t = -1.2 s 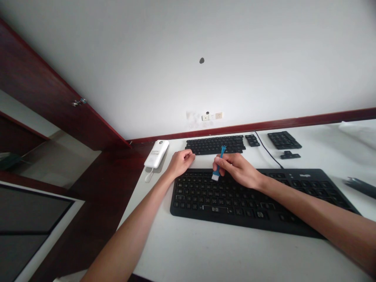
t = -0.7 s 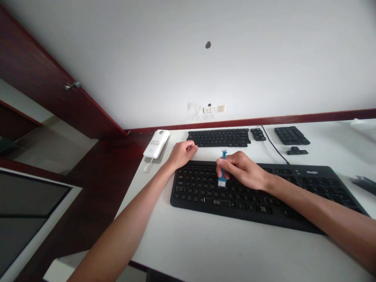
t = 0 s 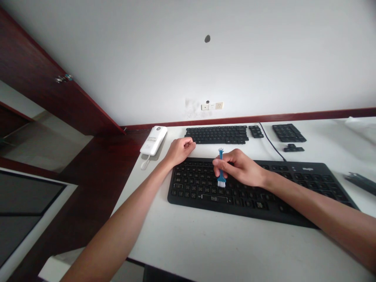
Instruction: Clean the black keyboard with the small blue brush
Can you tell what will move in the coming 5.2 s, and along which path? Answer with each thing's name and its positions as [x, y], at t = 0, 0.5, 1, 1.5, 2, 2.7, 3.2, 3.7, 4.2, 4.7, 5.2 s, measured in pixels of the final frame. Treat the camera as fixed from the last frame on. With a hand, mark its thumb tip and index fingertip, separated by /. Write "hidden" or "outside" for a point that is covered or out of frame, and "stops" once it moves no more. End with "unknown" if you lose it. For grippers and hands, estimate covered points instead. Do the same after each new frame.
small blue brush: [222, 168] [218, 179] [220, 179] [222, 165] [217, 170] [215, 173] [217, 176] [216, 175] [216, 176] [218, 164] [218, 164]
right hand: [212, 166]/[217, 177] [208, 179]/[216, 191] [209, 180]/[217, 191] [218, 152]/[218, 175] [211, 165]/[211, 178] [210, 170]/[213, 181] [210, 173]/[213, 184] [210, 172]/[214, 183] [209, 175]/[213, 184] [211, 162]/[215, 173] [211, 162]/[213, 173]

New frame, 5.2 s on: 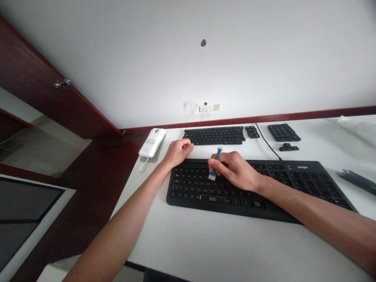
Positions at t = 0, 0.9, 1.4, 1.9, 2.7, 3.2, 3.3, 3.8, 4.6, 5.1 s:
small blue brush: [216, 164] [217, 155] [231, 158] [240, 153] [240, 164] [237, 157] [236, 160] [237, 159] [238, 157] [236, 161]
right hand: [208, 163]/[211, 174] [210, 154]/[213, 163] [227, 158]/[226, 166] [238, 147]/[233, 158] [233, 160]/[231, 171] [230, 155]/[228, 161] [229, 159]/[227, 165] [229, 158]/[229, 166] [231, 155]/[226, 162] [229, 160]/[226, 167]

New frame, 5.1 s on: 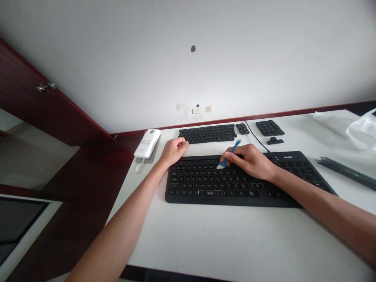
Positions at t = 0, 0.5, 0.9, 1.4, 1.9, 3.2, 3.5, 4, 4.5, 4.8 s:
small blue brush: [229, 155] [230, 157] [231, 152] [230, 156] [230, 155] [229, 147] [229, 145] [229, 148] [229, 146] [228, 150]
right hand: [223, 154]/[221, 162] [224, 155]/[222, 166] [225, 151]/[222, 158] [223, 156]/[221, 163] [225, 152]/[221, 160] [222, 148]/[220, 150] [224, 147]/[222, 151] [224, 149]/[220, 154] [224, 148]/[220, 152] [221, 153]/[219, 157]

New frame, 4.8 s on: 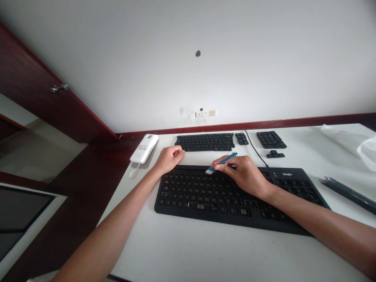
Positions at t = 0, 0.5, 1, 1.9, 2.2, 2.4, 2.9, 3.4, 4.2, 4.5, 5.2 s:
small blue brush: [222, 163] [225, 157] [219, 164] [217, 167] [217, 168] [218, 166] [221, 160] [223, 159] stops
right hand: [214, 165]/[213, 169] [224, 156]/[219, 166] [218, 164]/[212, 171] [217, 167]/[213, 176] [216, 167]/[211, 174] [215, 167]/[211, 173] [216, 161]/[214, 172] [218, 159]/[216, 170] [223, 153]/[217, 164] [221, 158]/[215, 166] [221, 157]/[216, 165]

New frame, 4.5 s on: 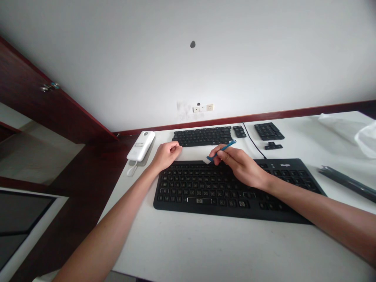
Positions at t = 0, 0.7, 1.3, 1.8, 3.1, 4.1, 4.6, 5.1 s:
small blue brush: [220, 152] [221, 151] [217, 156] [217, 156] [213, 159] [225, 161] [229, 161] [229, 163]
left hand: [181, 147]/[174, 154] [182, 147]/[175, 154] [182, 147]/[175, 154] [182, 147]/[175, 154] [179, 146]/[173, 153] [181, 149]/[170, 156] [181, 153]/[171, 161] [181, 148]/[169, 156]
right hand: [219, 152]/[213, 160] [219, 151]/[214, 159] [216, 155]/[211, 164] [216, 155]/[211, 163] [208, 167]/[211, 171] [215, 149]/[223, 160] [212, 156]/[223, 169] [216, 147]/[221, 163]

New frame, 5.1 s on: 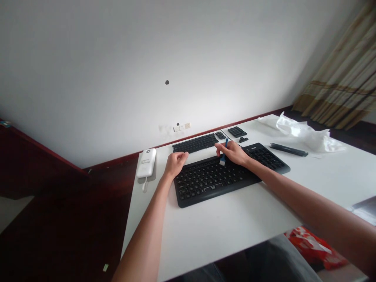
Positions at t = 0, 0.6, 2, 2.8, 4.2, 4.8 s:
small blue brush: [225, 153] [223, 151] [226, 149] [223, 144] [218, 146] [219, 144]
right hand: [215, 143]/[219, 156] [215, 147]/[220, 157] [225, 160]/[219, 158] [222, 156]/[219, 152] [219, 149]/[217, 153] [218, 150]/[216, 154]

